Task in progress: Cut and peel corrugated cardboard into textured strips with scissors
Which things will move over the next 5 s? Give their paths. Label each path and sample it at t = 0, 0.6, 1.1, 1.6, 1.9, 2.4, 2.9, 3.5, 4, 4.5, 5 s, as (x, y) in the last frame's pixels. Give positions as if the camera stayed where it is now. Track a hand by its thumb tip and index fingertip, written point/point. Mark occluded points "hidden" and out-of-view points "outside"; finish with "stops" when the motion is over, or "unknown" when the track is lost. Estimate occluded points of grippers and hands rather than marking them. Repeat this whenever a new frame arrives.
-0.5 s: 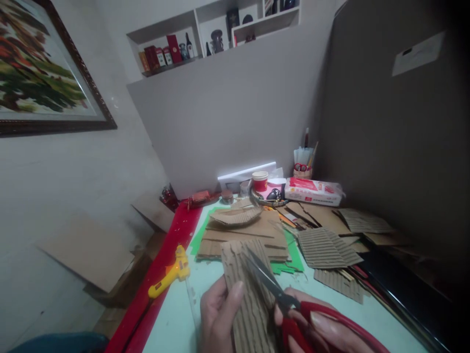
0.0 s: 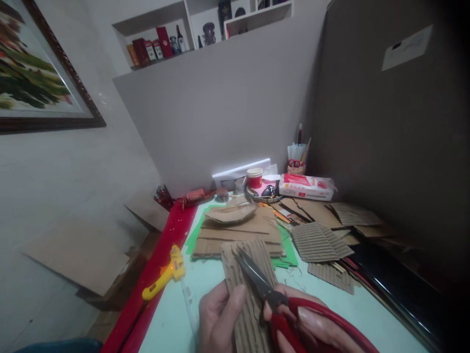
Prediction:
corrugated cardboard strip: (250, 299) (263, 305) (249, 306) (196, 280) (205, 281) (234, 287) (235, 281) (210, 283) (208, 281) (215, 287) (212, 288)
red-handled scissors: hidden (319, 266) (291, 297) (296, 328) stops
left hand: (236, 283)/(236, 284) (245, 285)/(250, 278) (228, 277)/(221, 251) (221, 292)/(219, 259) (219, 275)/(220, 252) (218, 235)/(226, 238) (209, 222)/(215, 231) (209, 221)/(207, 235) (203, 214)/(202, 224) (208, 223)/(207, 234) (205, 219)/(204, 229)

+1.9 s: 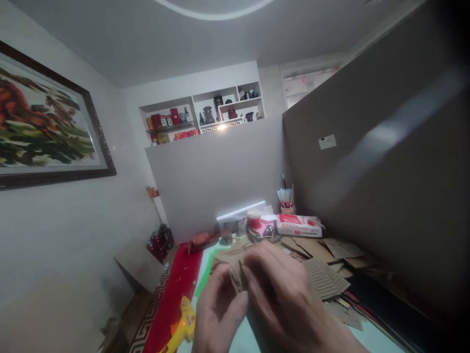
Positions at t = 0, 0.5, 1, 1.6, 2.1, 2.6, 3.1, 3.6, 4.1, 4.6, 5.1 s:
corrugated cardboard strip: (242, 289) (261, 290) (261, 286) (244, 293) (243, 292) (249, 295) (246, 298) (248, 297) (248, 301) (254, 298) (252, 299)
left hand: (250, 283)/(246, 273) (246, 257)/(249, 262) (239, 250)/(241, 258) (239, 249)/(236, 261) (232, 246)/(231, 254) (238, 251)/(236, 261) (233, 251)/(233, 258) (236, 252)/(230, 264) (241, 254)/(237, 266) (246, 253)/(240, 257) (244, 253)/(241, 270)
right hand: (250, 270)/(252, 293) (249, 248)/(258, 264) (257, 234)/(261, 250) (248, 260)/(241, 270) (254, 259)/(255, 273) (261, 245)/(259, 256) (252, 258)/(245, 266) (265, 242)/(261, 252) (261, 252)/(257, 272) (258, 250)/(252, 247) (251, 266)/(247, 271)

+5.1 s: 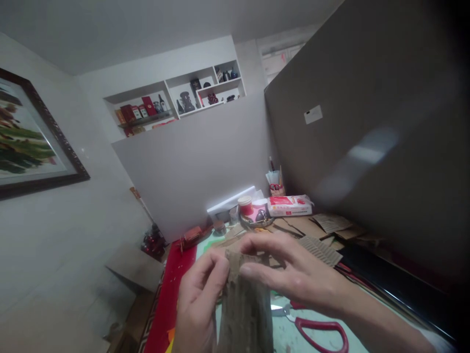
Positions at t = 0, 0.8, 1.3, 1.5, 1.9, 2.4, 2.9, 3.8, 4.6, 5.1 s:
corrugated cardboard strip: (246, 309) (258, 311) (258, 322) (261, 329) (262, 329) (267, 326) (263, 325) (256, 307) (258, 309) (260, 310)
left hand: (231, 254)/(231, 274) (230, 257)/(229, 272) (234, 269)/(249, 277) (232, 271)/(246, 277) (231, 270)/(245, 278) (232, 270)/(245, 274) (229, 270)/(241, 284) (242, 274)/(243, 265) (246, 266)/(243, 280) (248, 263)/(235, 298)
right hand: (241, 268)/(238, 274) (245, 261)/(245, 282) (248, 271)/(244, 294) (247, 271)/(240, 293) (247, 273)/(244, 297) (248, 273)/(247, 295) (247, 276)/(241, 294) (240, 254)/(249, 265) (245, 254)/(246, 268) (243, 272)/(255, 286)

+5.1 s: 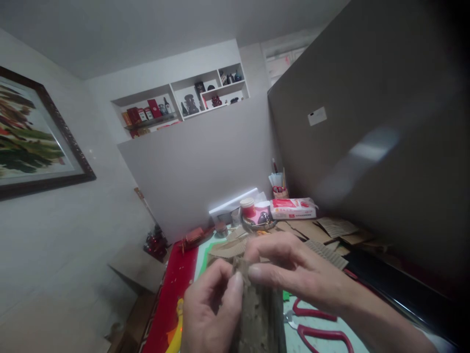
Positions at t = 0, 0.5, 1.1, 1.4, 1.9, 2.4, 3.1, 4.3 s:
corrugated cardboard strip: (261, 314) (253, 313) (241, 312) (254, 305) (249, 287) (261, 308) (257, 306) (249, 273)
right hand: (244, 274)/(255, 289) (241, 268)/(249, 283) (241, 255)/(241, 259) (243, 255)/(244, 272) (251, 261)/(248, 284) (250, 263)/(268, 277) (247, 242)/(260, 251) (244, 256)/(236, 265)

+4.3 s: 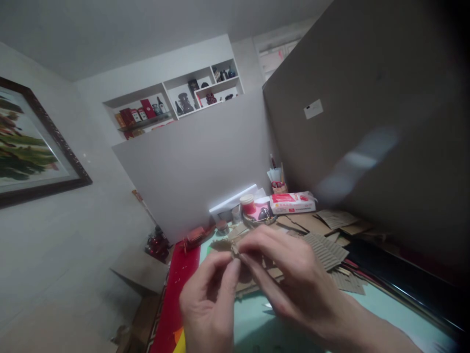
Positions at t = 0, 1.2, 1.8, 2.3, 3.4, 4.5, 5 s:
corrugated cardboard strip: (253, 270) (253, 269) (235, 251) (242, 256) (236, 248) (240, 256) (233, 315)
left hand: (241, 257)/(242, 260) (246, 259)/(245, 256) (229, 252)/(229, 255) (222, 253)/(221, 253) (224, 250)/(222, 262) (221, 249)/(220, 265) (206, 245)/(205, 259)
right hand: (247, 253)/(239, 262) (252, 245)/(250, 265) (243, 257)/(244, 273) (252, 246)/(254, 268) (238, 268)/(235, 283) (234, 271)/(237, 290) (223, 296)/(210, 279)

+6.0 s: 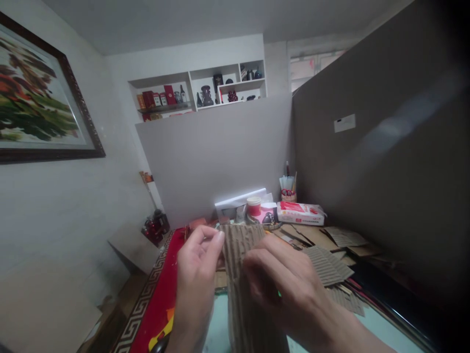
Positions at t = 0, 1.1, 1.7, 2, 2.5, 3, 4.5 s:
corrugated cardboard strip: (248, 289) (253, 280) (256, 229) (263, 228) (272, 229) (281, 233) (262, 228)
left hand: (227, 228)/(224, 244) (223, 228)/(222, 236) (247, 237)/(241, 232) (248, 241)/(243, 234) (252, 247)/(247, 245) (252, 243)/(242, 241) (257, 246)/(250, 249)
right hand: (257, 257)/(250, 279) (255, 255)/(247, 260) (253, 250)/(245, 245) (258, 249)/(248, 241) (263, 243)/(261, 260) (262, 248)/(260, 271) (264, 243)/(263, 261)

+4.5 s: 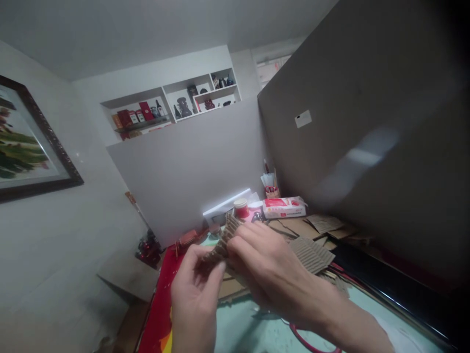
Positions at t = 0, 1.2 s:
corrugated cardboard strip: (231, 235) (212, 282)
left hand: (227, 255)/(221, 260) (173, 247)/(170, 247)
right hand: (233, 250)/(235, 269) (217, 294)/(209, 276)

